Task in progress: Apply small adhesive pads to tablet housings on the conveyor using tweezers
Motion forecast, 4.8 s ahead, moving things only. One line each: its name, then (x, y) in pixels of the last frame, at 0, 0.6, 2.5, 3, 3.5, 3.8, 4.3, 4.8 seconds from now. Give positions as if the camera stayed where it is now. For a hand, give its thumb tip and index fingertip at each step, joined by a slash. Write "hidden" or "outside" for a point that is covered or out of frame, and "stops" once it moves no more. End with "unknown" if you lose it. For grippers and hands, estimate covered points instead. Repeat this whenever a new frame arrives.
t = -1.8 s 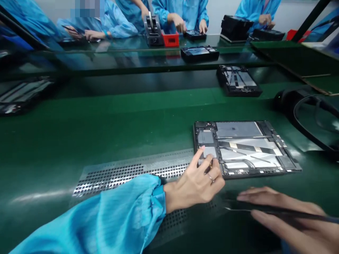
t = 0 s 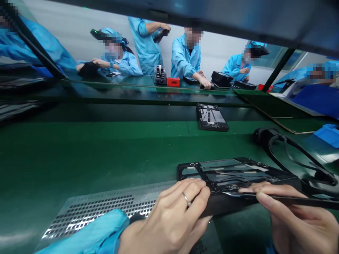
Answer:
black tweezers: (283, 200) (281, 200) hidden (222, 220) (221, 203) (219, 196) (219, 197) (216, 187)
open black tablet housing: (237, 181) (235, 181) (113, 116) (103, 118) stops
left hand: (208, 210)/(211, 192) (209, 213)/(210, 192) (152, 122)/(148, 117) unknown

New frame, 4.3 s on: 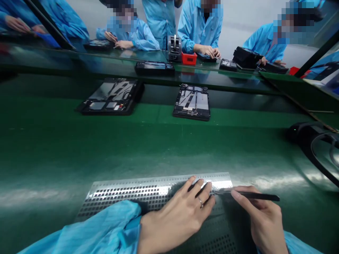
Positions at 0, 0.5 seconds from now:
black tweezers: (249, 195) (249, 186)
right hand: (234, 196)/(231, 194) (238, 186)/(236, 186)

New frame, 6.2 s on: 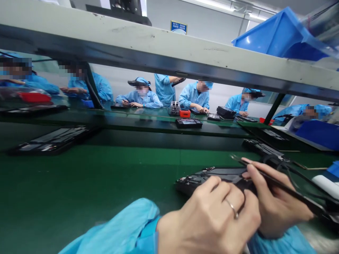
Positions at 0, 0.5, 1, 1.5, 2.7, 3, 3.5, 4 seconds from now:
black tweezers: (283, 187) (310, 180) outside outside (312, 232) (305, 231) stops
open black tablet housing: (225, 183) (257, 184) (255, 216) (253, 217) (254, 209) (253, 208) stops
left hand: (253, 212)/(246, 192) (207, 178)/(210, 171) (238, 243)/(237, 241) (237, 253)/(237, 253) (233, 226)/(234, 215) (232, 228)/(235, 217) (231, 230)/(236, 217) (233, 231)/(233, 221)
right hand: (250, 170)/(248, 166) (294, 170)/(289, 171) outside outside (291, 232)/(287, 223) (281, 231)/(279, 221) (282, 235)/(278, 226) (282, 233)/(277, 220)

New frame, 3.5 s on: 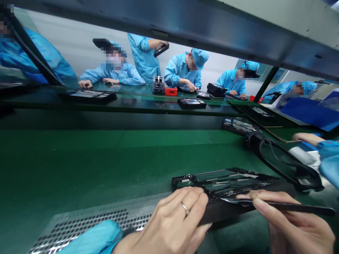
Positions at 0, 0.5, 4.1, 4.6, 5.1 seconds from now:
black tweezers: (279, 206) (279, 206) hidden hidden (252, 211)
open black tablet housing: (231, 190) (229, 189) (165, 132) (120, 125) (119, 125)
left hand: (204, 217)/(211, 201) (205, 221)/(208, 206) (144, 143)/(142, 141) (144, 132)/(140, 129) (164, 177)/(164, 170)

